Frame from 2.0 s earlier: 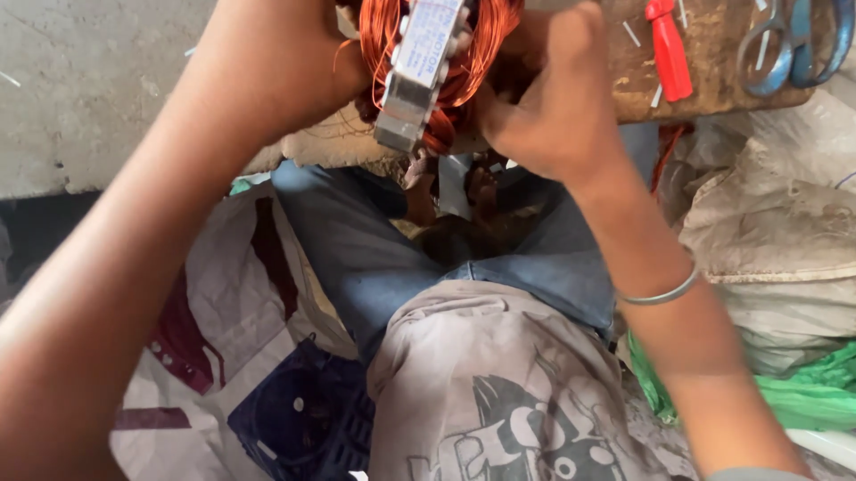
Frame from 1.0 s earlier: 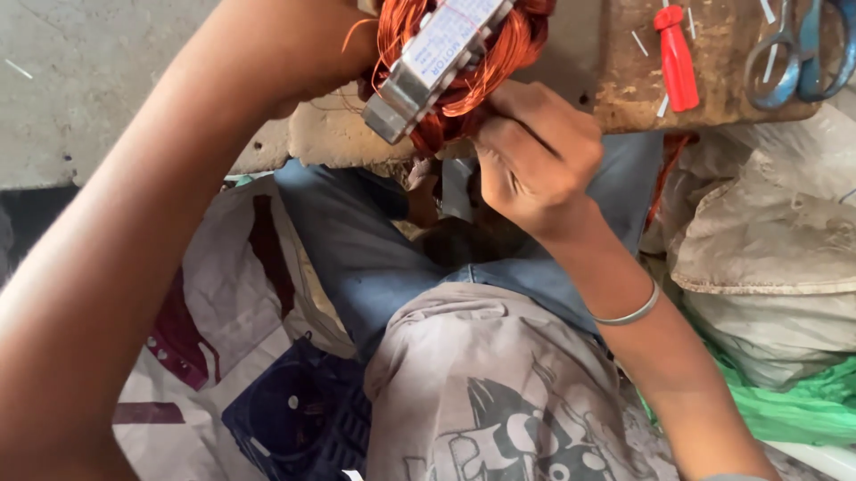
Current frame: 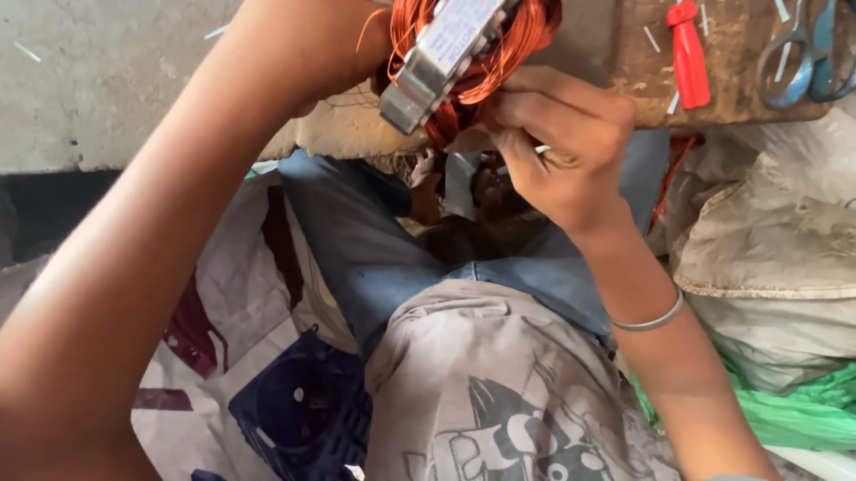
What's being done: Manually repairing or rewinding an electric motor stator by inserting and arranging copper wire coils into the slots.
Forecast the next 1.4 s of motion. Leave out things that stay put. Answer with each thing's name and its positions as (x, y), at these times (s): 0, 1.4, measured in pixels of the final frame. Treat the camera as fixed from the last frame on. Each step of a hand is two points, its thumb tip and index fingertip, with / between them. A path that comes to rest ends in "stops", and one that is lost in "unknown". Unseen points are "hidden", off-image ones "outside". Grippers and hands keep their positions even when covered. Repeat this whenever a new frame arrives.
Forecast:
motor stator with copper coils: (455, 35) (434, 25)
left hand: (400, 30)/(387, 57) (361, 24)/(341, 25)
right hand: (492, 118)/(490, 103) (493, 109)/(493, 83)

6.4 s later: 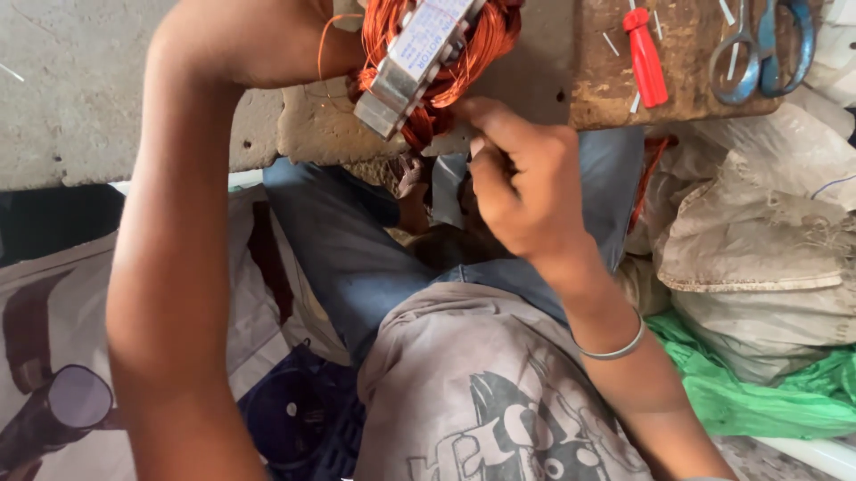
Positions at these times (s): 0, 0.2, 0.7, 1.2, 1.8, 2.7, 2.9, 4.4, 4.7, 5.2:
motor stator with copper coils: (428, 43) (433, 24) (438, 30) (439, 29) (440, 30) (442, 28) (440, 18) stops
right hand: (481, 142)/(457, 109) (470, 155)/(454, 119) (452, 80)/(465, 60) (458, 88)/(471, 72) (470, 97)/(497, 88) (468, 77)/(479, 68) (460, 65)/(475, 60) (493, 131)/(468, 112) (496, 114)/(478, 90) (467, 66)/(473, 68)

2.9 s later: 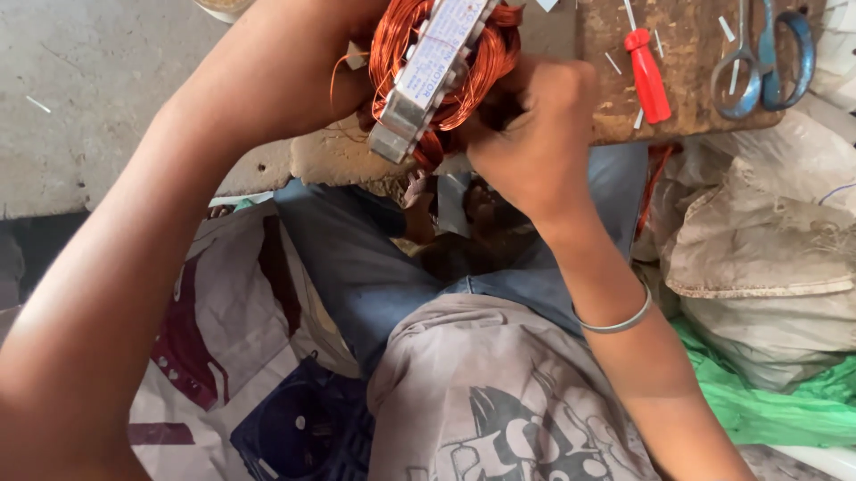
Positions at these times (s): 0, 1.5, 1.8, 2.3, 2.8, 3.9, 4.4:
motor stator with copper coils: (439, 53) (437, 58) (438, 55) (434, 54) (432, 58) (406, 68) (432, 67)
left hand: (371, 82)/(410, 17) (379, 86)/(419, 36) (401, 79)/(437, 58) (362, 78)/(385, 35) (372, 69)/(343, 44) (347, 71)/(341, 43) (389, 86)/(373, 65)
right hand: (459, 97)/(472, 92) (492, 159)/(467, 141) (494, 142)/(476, 119) (466, 95)/(472, 97) (470, 105)/(483, 94) (473, 149)/(461, 129) (471, 137)/(469, 126)

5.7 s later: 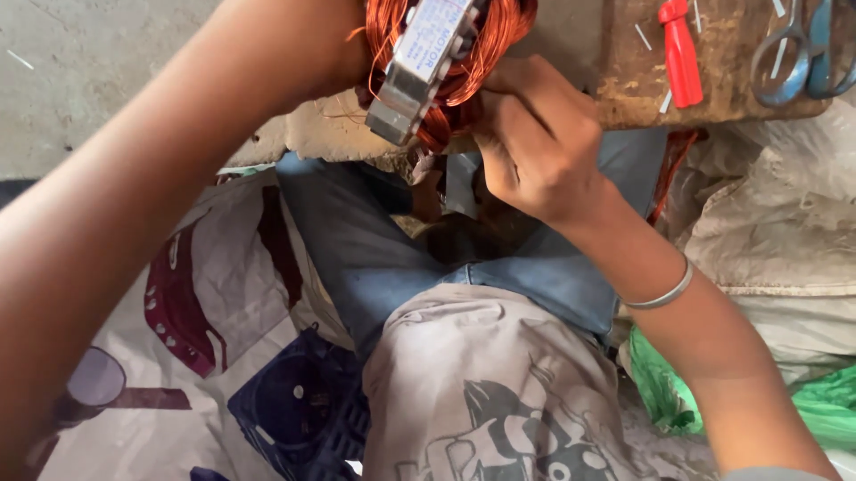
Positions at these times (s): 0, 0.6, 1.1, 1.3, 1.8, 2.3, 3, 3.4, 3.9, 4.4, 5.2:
motor stator with copper coils: (436, 37) (442, 33) (443, 34) (449, 36) (447, 31) (437, 35) (442, 41) (448, 27) (424, 34) (438, 37) (414, 31)
red-handled screwdriver: (678, 40) (678, 40) (678, 40) (678, 40) (678, 40) (678, 40) (678, 40) (678, 40) (678, 40) (678, 40) (705, 95)
left hand: (361, 59)/(352, 49) (413, 34)/(407, 34) (384, 35)/(372, 43) (409, 38)/(409, 20) (416, 40)/(422, 26) (393, 49)/(414, 3) (420, 54)/(434, 24) (421, 46)/(422, 17) (410, 31)/(411, 19) (415, 53)/(419, 19) (385, 42)/(353, 53)
right hand: (471, 117)/(480, 101) (481, 108)/(487, 96) (483, 109)/(492, 107) (485, 111)/(492, 110) (486, 106)/(490, 96) (484, 114)/(487, 105) (480, 122)/(487, 113) (493, 116)/(499, 111) (449, 127)/(463, 127) (456, 143)/(469, 110) (656, 100)/(657, 103)

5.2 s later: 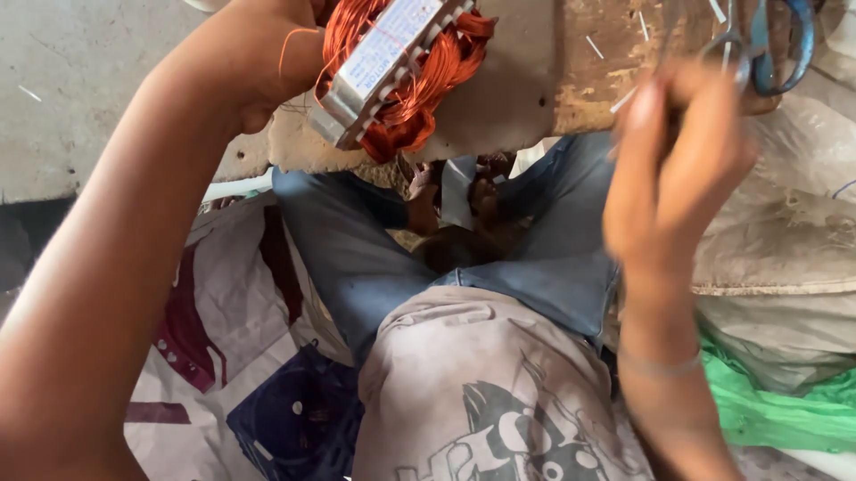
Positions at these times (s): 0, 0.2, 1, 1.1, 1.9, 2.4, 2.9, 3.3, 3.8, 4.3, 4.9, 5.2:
red-handled screwdriver: (661, 96) (517, 193) (495, 178) (493, 177) (499, 177) (506, 167) (504, 168) (505, 169) (492, 164) (474, 158) stops
left hand: (367, 59)/(337, 70) (374, 76)/(355, 64) (354, 82)/(347, 60) (331, 95)/(327, 76) (336, 120)/(335, 104) (370, 80)/(365, 57) (374, 75)/(371, 50) (364, 74)/(365, 54) (361, 71)/(368, 59) (375, 59)/(380, 54) (373, 76)/(370, 62) (378, 77)/(388, 56)
right hand: (625, 102)/(626, 106) (507, 195)/(506, 161) (485, 181)/(483, 149) (482, 180)/(480, 150) (490, 177)/(489, 149) (495, 172)/(492, 146) (495, 172)/(491, 146) (496, 173)/(492, 145) (484, 169)/(481, 143) (480, 176)/(459, 137) (469, 167)/(452, 140) (466, 165)/(455, 138)

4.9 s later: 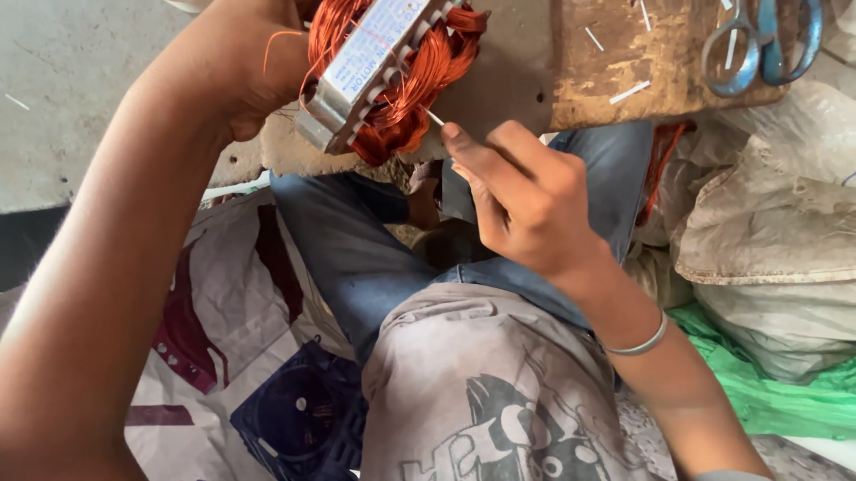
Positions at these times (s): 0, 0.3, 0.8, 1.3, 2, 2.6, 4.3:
motor stator with copper coils: (383, 49) (394, 49) (378, 42) (392, 56) (392, 46) (396, 39) (397, 39)
red-handled screwdriver: (468, 148) (471, 149) (600, 149) (604, 8) stops
left hand: (367, 70)/(363, 56) (372, 71)/(381, 49) (377, 57)/(390, 31) (387, 70)/(411, 16) (392, 42)/(394, 15) (376, 45)/(365, 52) (357, 52)/(370, 22)
right hand: (467, 160)/(448, 132) (464, 158)/(451, 130) (578, 140)/(582, 106) (438, 144)/(441, 112) (434, 132)/(436, 121) (417, 113)/(421, 112) (471, 113)/(448, 94)

